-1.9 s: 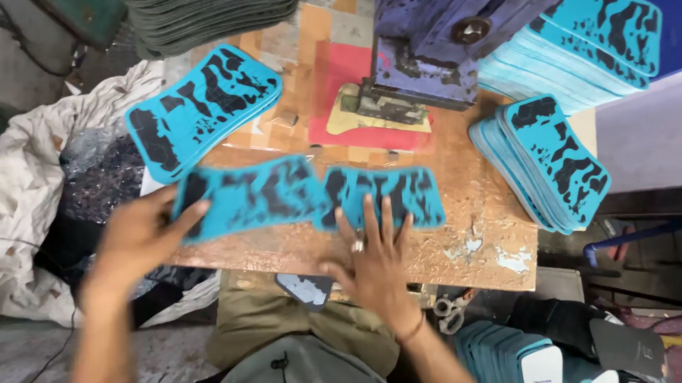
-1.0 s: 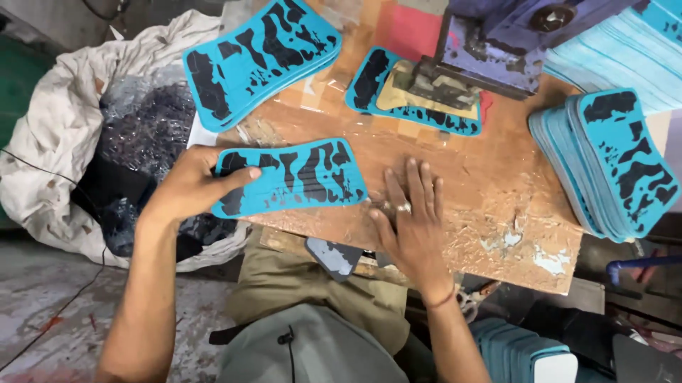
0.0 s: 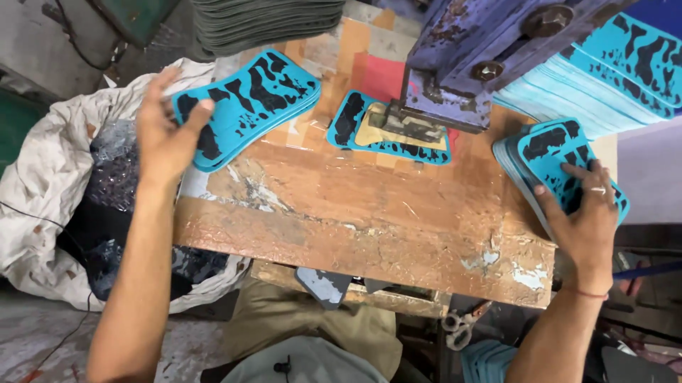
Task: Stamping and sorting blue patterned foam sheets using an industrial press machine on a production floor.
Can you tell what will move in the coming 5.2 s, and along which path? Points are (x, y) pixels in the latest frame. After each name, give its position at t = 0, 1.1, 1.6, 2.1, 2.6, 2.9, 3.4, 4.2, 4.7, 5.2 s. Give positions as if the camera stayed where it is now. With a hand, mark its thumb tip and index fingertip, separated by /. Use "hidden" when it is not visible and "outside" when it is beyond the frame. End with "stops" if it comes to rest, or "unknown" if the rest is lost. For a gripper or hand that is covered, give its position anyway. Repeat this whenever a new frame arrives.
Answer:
blue patterned foam sheet: (388, 134) (373, 164) (269, 221) (271, 214) (270, 214) (243, 107) stops
blue patterned foam sheet: (570, 170) (401, 218) (385, 140) (388, 136) (388, 136) (388, 136) (388, 136) (390, 153) (278, 220) (276, 215)
blue patterned foam sheet: hidden (573, 183) (573, 183) (573, 183) (573, 183) (562, 165) (424, 223) (403, 211) (380, 140) (383, 136)
left hand: (209, 106)/(183, 73) (329, 162)/(316, 160) (238, 216)/(230, 221) (241, 205)/(228, 215) (237, 209)/(226, 219) (206, 117)/(206, 110) (217, 134)/(193, 106) (347, 154)/(337, 151) (247, 213)/(237, 212) (247, 208)/(239, 211)
right hand: (537, 194)/(568, 167) (336, 276)/(359, 228) (318, 184)/(338, 139) (351, 223)/(365, 186) (374, 239)/(385, 206) (542, 188)/(594, 159) (401, 247)/(414, 225) (344, 263)/(366, 220) (319, 183)/(338, 137) (332, 195)/(344, 154)

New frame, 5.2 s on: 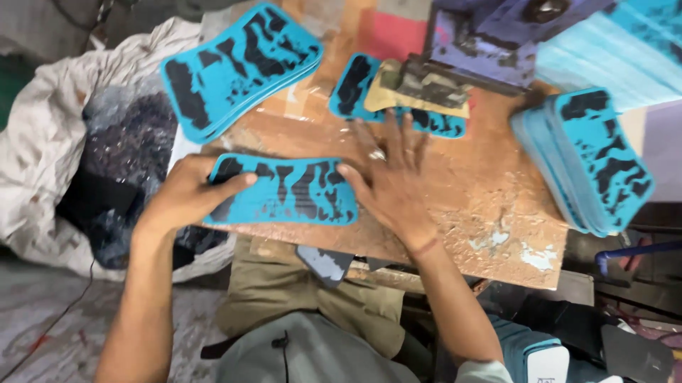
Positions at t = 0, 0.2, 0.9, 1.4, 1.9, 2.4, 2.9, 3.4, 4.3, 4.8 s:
blue patterned foam sheet: (281, 190) (278, 185) (240, 74) (242, 70) (242, 70) (242, 70) (242, 70) (242, 70) hidden hidden
blue patterned foam sheet: (396, 104) (396, 104) (396, 104) (396, 104) (409, 99) (291, 167) (274, 201) (273, 197) (251, 66) (241, 72)
blue patterned foam sheet: (603, 157) (603, 157) (594, 131) (436, 201) (418, 188) (410, 190) (394, 107) (400, 103) stops
blue patterned foam sheet: hidden hidden hidden (605, 157) (605, 157) (605, 157) (605, 157) (605, 157) (579, 150) (418, 186)
left hand: (250, 183)/(241, 186) (248, 180)/(238, 184) (199, 74)/(193, 61) (215, 94)/(188, 62) (357, 97)/(341, 77) (244, 176)/(230, 164) (243, 189)/(241, 191) (244, 187)/(245, 179) (209, 63)/(183, 22) (330, 127)/(316, 77)
right hand: (341, 169)/(353, 124) (366, 207)/(379, 166) (556, 153)/(645, 119) (408, 230)/(428, 195) (393, 204)/(407, 180) (348, 250)/(371, 200) (322, 157)/(343, 109) (367, 212)/(379, 174) (590, 172)/(600, 160) (394, 202)/(409, 181)

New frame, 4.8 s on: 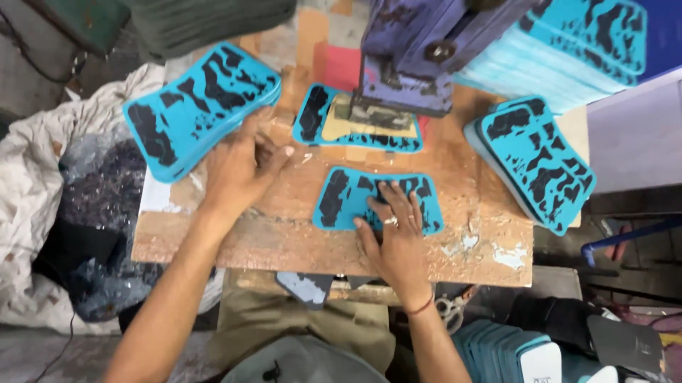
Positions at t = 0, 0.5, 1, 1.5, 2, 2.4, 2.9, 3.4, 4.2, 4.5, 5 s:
blue patterned foam sheet: (357, 126) (369, 134) (246, 245) (241, 243) (244, 217) (205, 98) (201, 111) stops
blue patterned foam sheet: (378, 201) (375, 204) (353, 123) (358, 125) (358, 125) (358, 125) (358, 125) (365, 118) (364, 132) (365, 137) (244, 218)
blue patterned foam sheet: (537, 168) (537, 168) (537, 168) (537, 168) (537, 168) (537, 161) (391, 208) (387, 206) (374, 199) (377, 198) (354, 129)
left hand: (290, 153)/(272, 108) (324, 140)/(311, 136) (213, 229)/(210, 228) (217, 231)/(218, 215) (207, 210)/(206, 198) (166, 101)/(143, 71) (275, 191)/(268, 167) (324, 103)/(305, 104) (316, 128)/(302, 109) (321, 138)/(306, 143) (202, 225)/(197, 227)
right hand: (359, 219)/(371, 197) (329, 248)/(344, 210) (292, 174)/(311, 124) (316, 217)/(329, 173) (337, 243)/(347, 205) (479, 181)/(531, 152) (366, 238)/(384, 200) (363, 220)/(376, 197) (318, 257)/(332, 213) (321, 258)/(333, 215) (293, 186)/(306, 138)

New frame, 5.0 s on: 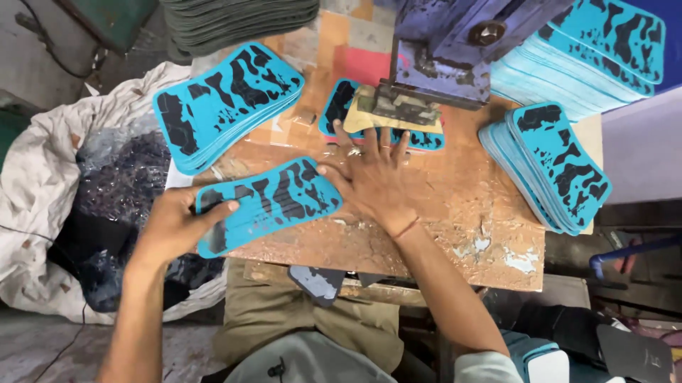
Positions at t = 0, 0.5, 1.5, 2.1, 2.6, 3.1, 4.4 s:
blue patterned foam sheet: (269, 203) (271, 204) (262, 90) (234, 85) stops
blue patterned foam sheet: (382, 121) (386, 121) (386, 121) (386, 121) (394, 124) (270, 209) (292, 212)
blue patterned foam sheet: (561, 164) (561, 164) (585, 154) (416, 195) (409, 198) (388, 137) (392, 123)
left hand: (229, 207)/(223, 209) (241, 211)/(243, 199) (255, 134)/(239, 50) (306, 132)/(280, 74) (353, 116)/(339, 119) (241, 208)/(223, 214) (319, 127)/(334, 106)
right hand: (320, 173)/(336, 126) (333, 194)/(349, 150) (550, 165)/(597, 137) (385, 210)/(401, 187) (364, 226)/(385, 191) (326, 174)/(347, 126) (333, 170)/(348, 133)

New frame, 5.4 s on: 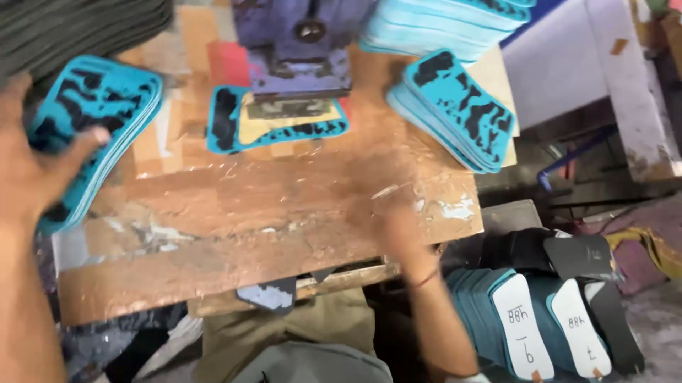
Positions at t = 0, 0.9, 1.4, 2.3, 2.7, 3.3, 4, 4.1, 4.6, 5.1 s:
blue patterned foam sheet: (91, 130) (79, 156) (79, 156) (79, 156) (79, 156) hidden hidden hidden hidden hidden
blue patterned foam sheet: (277, 121) (277, 121) (284, 134) (174, 287) (183, 280) (74, 139) (67, 157) stops
blue patterned foam sheet: (460, 106) (316, 193) (308, 198) (266, 145) (271, 137) (271, 137) (271, 137) (271, 137) (242, 191) (177, 263)
blue patterned foam sheet: hidden (446, 125) (446, 125) (446, 125) (446, 125) (433, 120) (309, 216) (308, 212) (299, 225) (251, 148)
left hand: (102, 140)/(26, 96) (196, 174)/(165, 138) (234, 152)/(221, 157) (144, 285)/(141, 262) (146, 275)/(146, 268) (30, 163)/outside (191, 200)/(154, 163) (206, 169)/(174, 139) (197, 208)/(186, 204) (140, 271)/(133, 281)
right hand: (354, 208)/(350, 170) (296, 228)/(304, 199) (268, 259)/(275, 214) (232, 227)/(231, 179) (281, 260)/(280, 219) (426, 143)/(443, 115) (299, 229)/(304, 204) (300, 231)/(305, 206) (265, 295)/(270, 241) (210, 207)/(214, 156)

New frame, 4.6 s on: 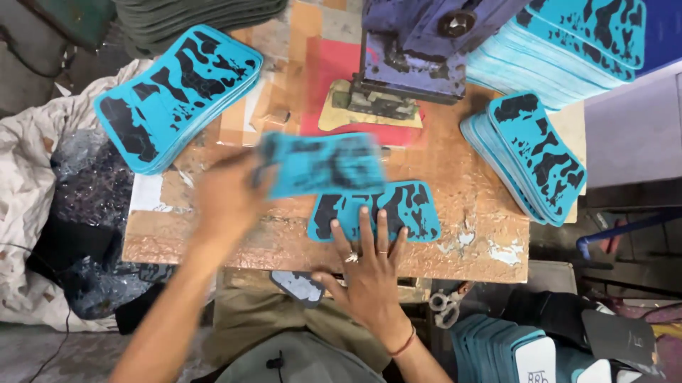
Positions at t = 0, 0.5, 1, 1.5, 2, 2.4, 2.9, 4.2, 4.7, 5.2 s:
blue patterned foam sheet: (320, 164) (244, 216) (246, 215) (208, 162) (180, 94) (180, 94) (180, 94) (180, 94) hidden hidden
blue patterned foam sheet: (374, 212) (347, 125) (351, 122) (351, 122) (351, 122) (351, 122) (365, 124) (240, 222) (184, 82) (187, 87)
blue patterned foam sheet: (537, 154) (537, 154) (537, 154) (537, 154) (500, 182) (376, 200) (376, 196) (355, 120) stops
blue patterned foam sheet: hidden hidden hidden hidden (535, 156) (535, 156) (535, 156) (535, 156) (520, 134) (382, 191)
left hand: (275, 170)/(266, 163) (210, 214)/(200, 222) (210, 211)/(210, 211) (171, 175)/(174, 170) (121, 124)/(77, 96) (274, 166)/(251, 123) (319, 130)/(308, 131) (205, 222)/(203, 220) (140, 87)/(115, 54) (268, 182)/(257, 150)
right hand: (317, 269)/(336, 219) (287, 172)/(304, 124) (325, 232)/(337, 191) (395, 224)/(405, 195) (499, 196)/(500, 179) (351, 223)/(361, 207) (325, 250)/(340, 206) (331, 233)/(339, 195) (500, 159)/(551, 124) (382, 224)/(388, 196)

